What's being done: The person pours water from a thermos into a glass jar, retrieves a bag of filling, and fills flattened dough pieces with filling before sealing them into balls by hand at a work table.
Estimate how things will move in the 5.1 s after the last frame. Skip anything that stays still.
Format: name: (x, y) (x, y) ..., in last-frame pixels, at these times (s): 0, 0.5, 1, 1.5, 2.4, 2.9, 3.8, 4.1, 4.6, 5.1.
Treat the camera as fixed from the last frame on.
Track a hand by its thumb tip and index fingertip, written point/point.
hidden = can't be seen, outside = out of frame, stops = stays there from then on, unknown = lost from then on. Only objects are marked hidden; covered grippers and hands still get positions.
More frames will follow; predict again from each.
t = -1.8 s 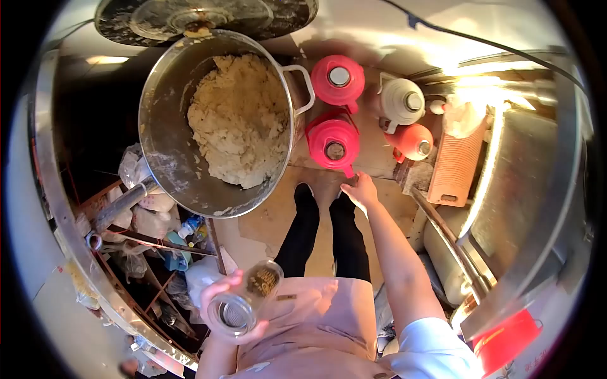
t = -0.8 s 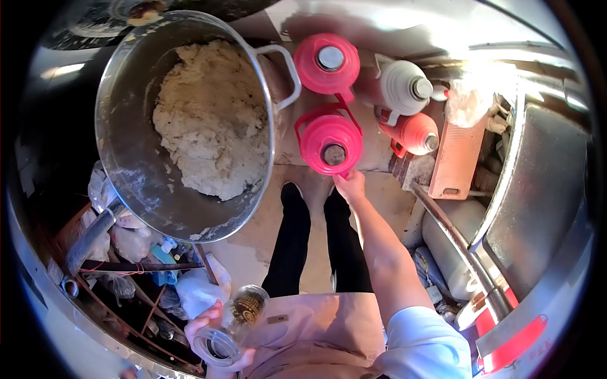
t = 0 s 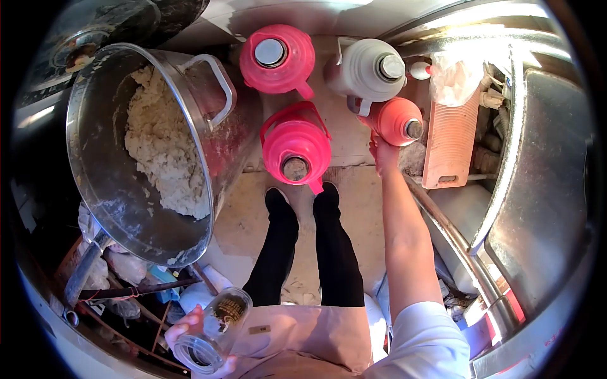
coral-red thermos: (395, 120) (373, 176) (375, 295) (375, 345) hidden hidden hidden hidden hidden hidden
brown cork thermos stopper: (414, 128) (384, 156) (387, 249) (368, 306) hidden hidden hidden hidden outside outside
right hand: (374, 135)/(375, 135) (372, 191)/(370, 197) (394, 274)/(396, 267) (405, 304)/(417, 293) outside unknown

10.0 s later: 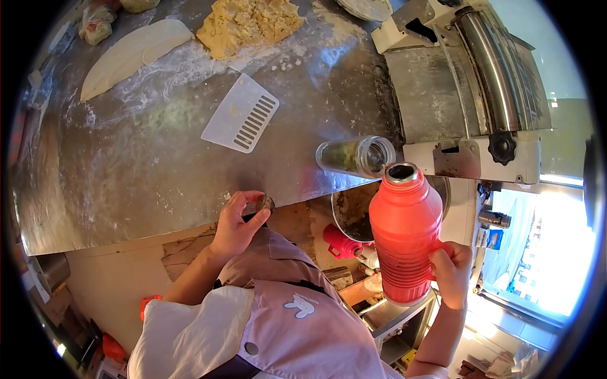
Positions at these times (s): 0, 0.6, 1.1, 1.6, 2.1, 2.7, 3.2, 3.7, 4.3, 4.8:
coral-red thermos: (405, 235) (397, 228) (385, 280) (391, 317) (373, 316) (326, 300) (345, 275) (349, 269) stops
brown cork thermos stopper: (266, 203) (298, 205) (389, 265) (408, 308) (379, 298) (336, 289) (350, 283) (349, 281) (360, 277) hidden
left hand: (266, 211)/(261, 198) (303, 219)/(298, 192) (393, 278)/(404, 257) (402, 323)/(410, 310) (380, 306)/(388, 291) (291, 252)/(285, 240) (278, 240)/(272, 234) (277, 241)/(269, 237) (289, 264)/(282, 259) (370, 201)/(333, 171)
right hand: (434, 254)/(433, 265) (415, 265)/(410, 264) (394, 309)/(396, 310) (385, 334)/(385, 335) (363, 325)/(362, 328) (319, 306)/(316, 309) (335, 279)/(333, 278) (339, 268)/(340, 267) (344, 280)/(344, 278) (368, 303)/(367, 301)

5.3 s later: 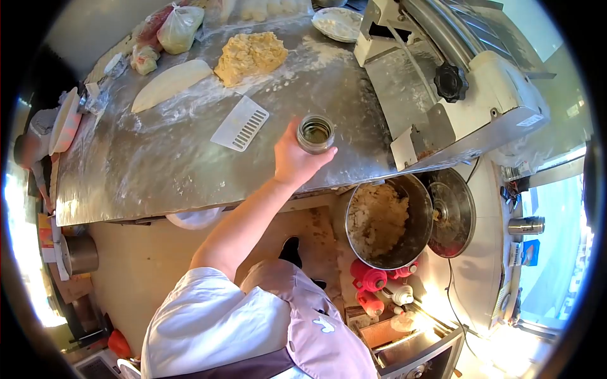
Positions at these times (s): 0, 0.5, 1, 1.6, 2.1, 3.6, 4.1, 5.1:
clear glass jar with tea leaves: (315, 135) (337, 198) (287, 295) (163, 363) (129, 363) (50, 290) (37, 249) (38, 166)
left hand: (332, 150)/(312, 124) (351, 215)/(335, 186) (311, 310)/(282, 296) (165, 370)/(147, 365) (124, 363)/(119, 366) (47, 286)/(46, 290) (36, 246)/(34, 246) (37, 167)/(37, 162)
right hand: (350, 341)/(350, 341) (361, 338)/(362, 338) (392, 328)/(393, 326) (337, 302)/(338, 298) (223, 297)/(226, 293) (82, 249)/(86, 246) (45, 228)/(47, 226) (41, 177)/(44, 175)

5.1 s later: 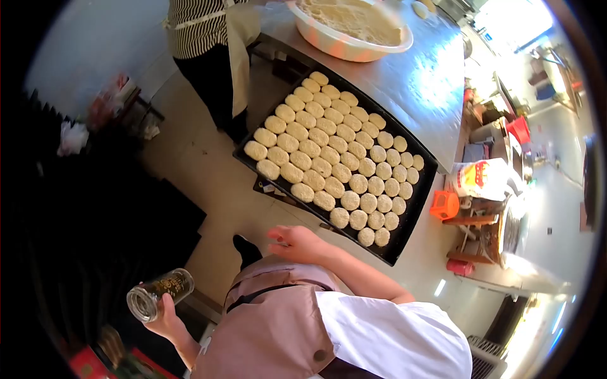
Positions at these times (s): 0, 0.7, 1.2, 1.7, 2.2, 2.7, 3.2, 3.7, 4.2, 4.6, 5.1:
clear glass jar with tea leaves: (160, 294) (92, 110) (87, 69) (88, 45) (88, 48) (86, 76) (84, 84) (89, 90) (92, 94) stops
left hand: (164, 296)/(140, 288) (103, 104)/(91, 106) (96, 64)/(86, 67) (95, 41)/(87, 44) (94, 43)/(86, 50) (88, 72)/(83, 80) (85, 81)/(80, 88) (92, 86)/(87, 94) (96, 88)/(90, 99) stops
right hand: (272, 248)/(270, 235) (217, 130)/(221, 126) (157, 75)/(162, 74) (120, 36)/(124, 36) (129, 28)/(133, 28) (138, 36)/(141, 36) (141, 37)/(144, 36) (141, 41)/(145, 40) (139, 45)/(142, 44) (136, 44)/(138, 43) (134, 43)/(137, 42)

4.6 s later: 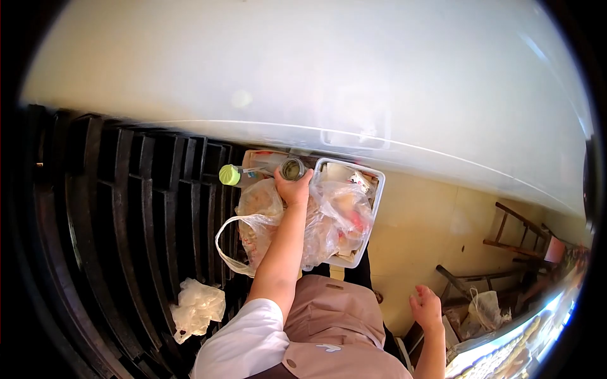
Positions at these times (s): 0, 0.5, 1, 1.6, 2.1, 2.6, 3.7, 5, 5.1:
clear plastic bag of brown filling: (265, 216) (265, 216) (265, 216) (268, 220) (267, 226) (246, 257) outside outside outside
left hand: (311, 169)/(285, 164) (310, 173)/(281, 164) (299, 228)/(260, 190) (283, 272)/(279, 254) (307, 265)/(305, 253) (235, 282)/(242, 284) outside outside outside
right hand: (413, 298)/(419, 288) (411, 306)/(417, 295) (410, 313)/(418, 302) (401, 316)/(410, 303) (406, 323)/(412, 312) (431, 283)/(433, 268) (290, 361)/(285, 347) outside outside

